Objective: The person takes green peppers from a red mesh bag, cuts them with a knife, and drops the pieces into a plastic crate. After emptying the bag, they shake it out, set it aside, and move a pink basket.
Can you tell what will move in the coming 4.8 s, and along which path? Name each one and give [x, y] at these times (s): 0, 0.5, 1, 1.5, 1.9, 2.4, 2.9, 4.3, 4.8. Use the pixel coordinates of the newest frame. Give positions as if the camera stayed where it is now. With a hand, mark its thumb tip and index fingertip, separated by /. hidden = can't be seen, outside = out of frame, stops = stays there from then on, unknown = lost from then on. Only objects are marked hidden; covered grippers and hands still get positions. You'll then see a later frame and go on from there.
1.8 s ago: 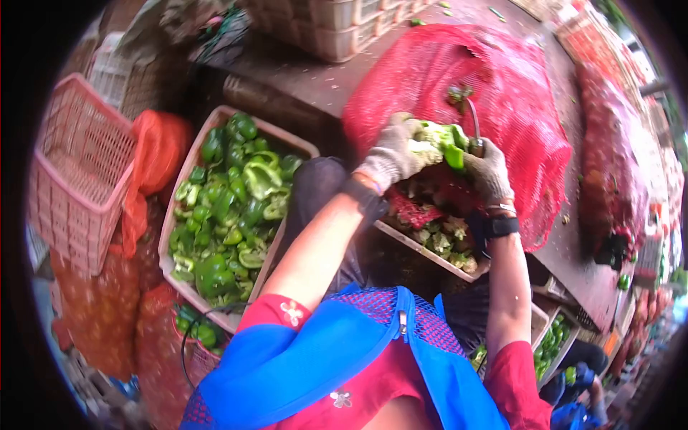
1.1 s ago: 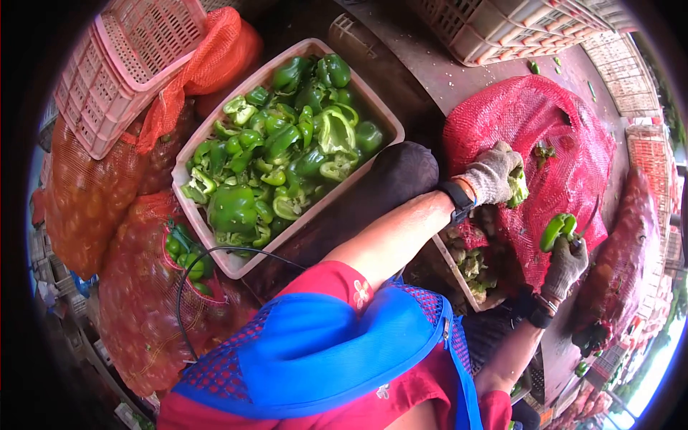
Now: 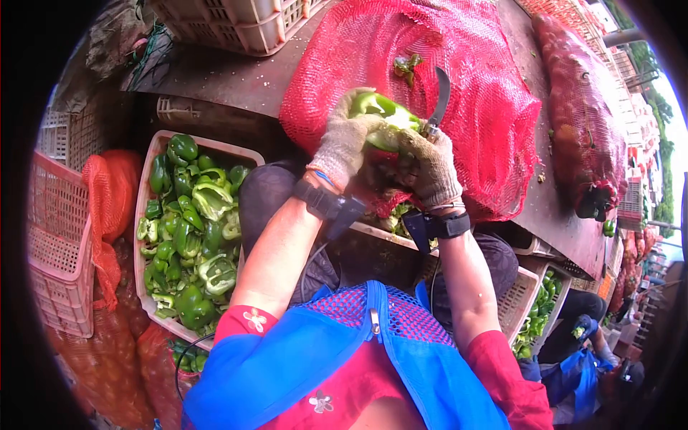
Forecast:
curved knife: [439, 106] [420, 94] [430, 104] [421, 134] [473, 107] [539, 59] [592, 75] [525, 71] [601, 151]
red mesh bag: [430, 86] [430, 86] [430, 86] [430, 86] [430, 86] [438, 92] [452, 93] [408, 79] [426, 95]
green pepper: [384, 118] [385, 110] [364, 104] [139, 233] hidden hidden hidden hidden hidden
green pepper: hidden hidden hidden hidden hidden hidden hidden outside [405, 80]
left hand: [380, 116]/[375, 92] [379, 116]/[377, 89] [354, 96]/[349, 82] [140, 239]/[121, 225] [169, 268]/[158, 266] [406, 51]/[409, 48] [449, 10]/outside outside [400, 40]/[417, 56]
right hand: [404, 131]/[399, 132] [391, 120]/[397, 122] [396, 130]/[395, 122] [402, 167]/[415, 145] [466, 122]/[494, 95] [538, 60]/[538, 59] [570, 78]/[571, 71] [520, 88]/[529, 82] [581, 158]/[580, 160]

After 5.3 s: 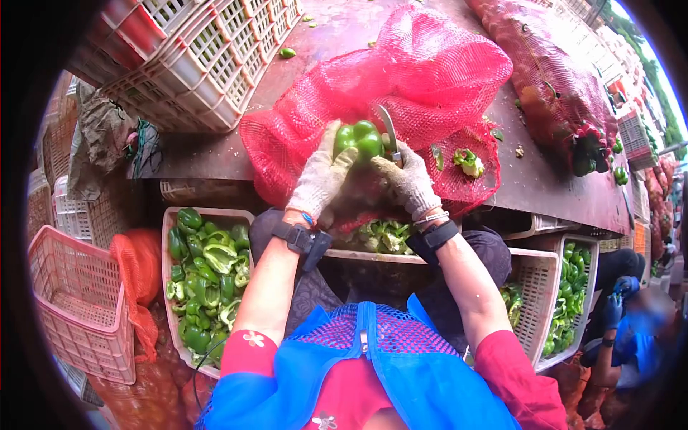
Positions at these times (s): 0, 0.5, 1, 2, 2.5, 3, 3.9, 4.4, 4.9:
curved knife: [390, 138] [391, 156] [401, 184] [431, 98] hidden hidden [159, 271] [164, 270] [186, 247]
green pepper: [359, 142] [372, 141] [378, 138] [371, 140] [344, 159] [221, 195] hidden hidden hidden
green pepper half: hidden hidden hidden [398, 111] [433, 83] [431, 57] [192, 322] [200, 309] [172, 301]
left hand: [353, 149]/[344, 127] [376, 169]/[356, 118] [377, 164]/[358, 120] [357, 162]/[350, 154] [339, 161]/[338, 154] [206, 208]/[209, 194] [176, 327]/[172, 322] [205, 288]/[200, 281] [197, 286]/[173, 280]
right hand: [373, 163]/[382, 142] [385, 183]/[396, 170] [404, 202]/[414, 199] [404, 115]/[407, 116] [454, 80]/[459, 89] [448, 47]/[448, 49] [186, 287]/[192, 272] [190, 285]/[197, 276] [199, 264]/[204, 260]

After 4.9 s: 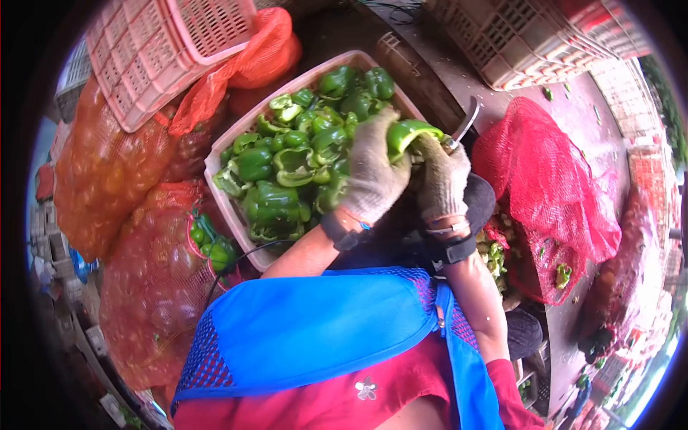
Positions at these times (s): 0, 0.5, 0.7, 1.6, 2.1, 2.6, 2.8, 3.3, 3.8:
curved knife: [464, 127] [452, 108] [561, 156] [580, 271] [548, 273] [581, 306] [582, 299] stops
red mesh bag: [546, 193] [546, 193] [546, 193] [546, 193] [567, 204] [550, 199] [552, 200] [556, 202] [577, 210]
green pepper half: [411, 138] [311, 124] [224, 129] hidden hidden hidden hidden hidden hidden
left hand: [398, 147]/[392, 116] [321, 129]/[315, 113] [240, 136]/[221, 121] [527, 179]/[553, 143] [605, 140]/[608, 137] [580, 129]/[574, 119] [552, 165]/[553, 134] [568, 163]/[568, 167] [611, 180]/[616, 175]
right hand: [420, 137]/[420, 139] [422, 136]/[416, 131] [514, 159]/[513, 152] [563, 274]/[569, 276] [533, 293]/[543, 276] [571, 300]/[575, 295] [576, 297]/[579, 299] [528, 250]/[542, 239] [572, 241]/[576, 229]

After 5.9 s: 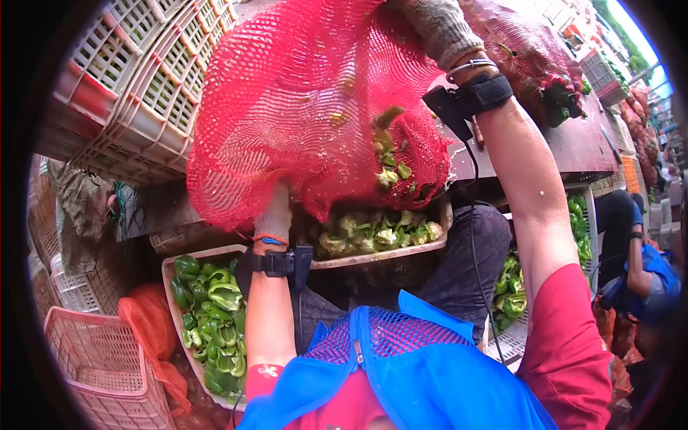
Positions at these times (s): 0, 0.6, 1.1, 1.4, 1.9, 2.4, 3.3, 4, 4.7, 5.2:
curved knife: [477, 133] [477, 133] [477, 133] [477, 133] [477, 133] [477, 133] [477, 133] [472, 104] [412, 48] [381, 60]
red mesh bag: [317, 113] [258, 95] [260, 44] [232, 15] [285, 48] [253, 138] [257, 132] [194, 151] [192, 131] [198, 136]
left hand: [280, 178]/[285, 174] [205, 162]/[215, 152] [142, 98]/[151, 88] [146, 59]/[151, 50] [291, 117]/[289, 105] [187, 126]/[181, 115] [255, 213]/[252, 147] [188, 167]/[168, 182] [191, 150]/[170, 151] [204, 146]/[175, 153]
right hand: [391, 7]/outside [406, 25]/outside [410, 62]/[400, 28] [411, 49]/[403, 8] [373, 143]/[359, 96] [303, 100]/outside [263, 201]/[248, 180] [470, 113]/[478, 112] [416, 57]/[420, 59] [365, 130]/[343, 122]

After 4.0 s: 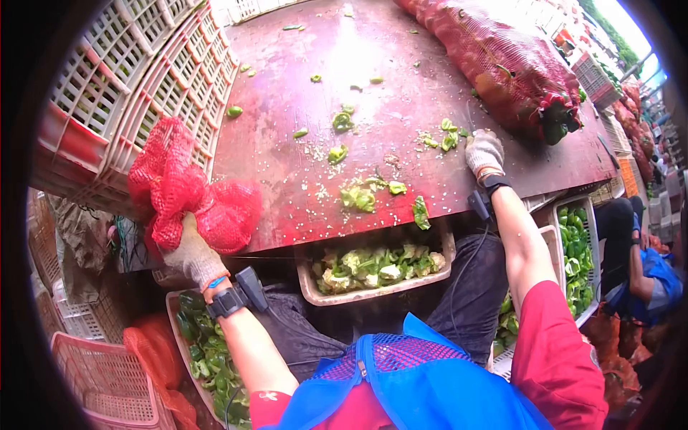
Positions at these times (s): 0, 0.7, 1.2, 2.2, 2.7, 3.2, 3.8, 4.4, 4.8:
curved knife: [471, 129] [408, 72] [375, 88] [301, 135] [392, 137] [432, 122] stops
red mesh bag: [191, 193] [188, 175] [194, 180] [196, 186] [203, 185] [294, 184] [325, 149] [350, 196] [336, 272]
left hand: [187, 211]/[168, 224] [189, 195]/[167, 195] [202, 192]/[173, 197] [204, 207]/[176, 205] [209, 207]/[180, 211] [276, 226]/[255, 194] [306, 221]/[311, 195] [317, 204]/[325, 193] [323, 231]/[318, 211]
right hand: [469, 139]/[477, 137] [413, 81]/[416, 83] [365, 166]/[342, 159] [323, 138]/[321, 135] [420, 153]/[419, 153] [295, 191]/[291, 147] [328, 198]/[323, 169] [330, 312]/[290, 257] [327, 272]/[334, 185]

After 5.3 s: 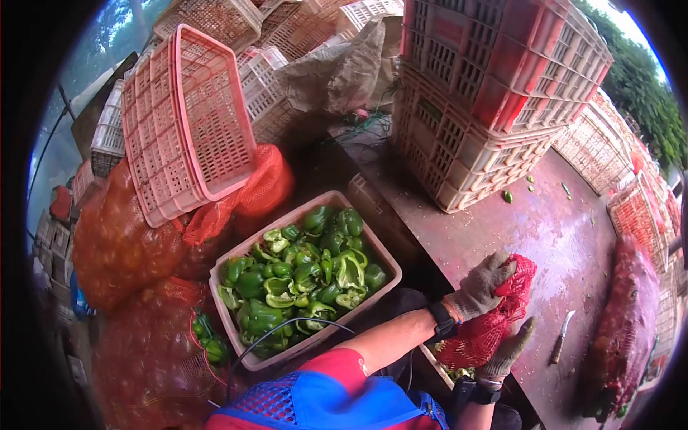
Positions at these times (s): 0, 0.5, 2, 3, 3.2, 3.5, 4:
red mesh bag: [492, 312] [498, 301] [489, 377] [503, 272] [498, 271] [490, 266] [488, 267]
pink plastic basket: [188, 124] [188, 124] [169, 133] [194, 140] [194, 153] [199, 149] [193, 117]
left hand: [510, 290]/[520, 266] [501, 339]/[534, 311] [201, 160]/[169, 153] [185, 183]/[166, 169] [190, 189]/[167, 175] [202, 183]/[171, 166] [198, 174]/[170, 154]
right hand: [532, 318]/[514, 297] [540, 314]/[526, 284] [528, 378]/[516, 352] [505, 289]/[509, 251] [499, 287]/[501, 250] [494, 281]/[495, 249] [494, 278]/[495, 254]

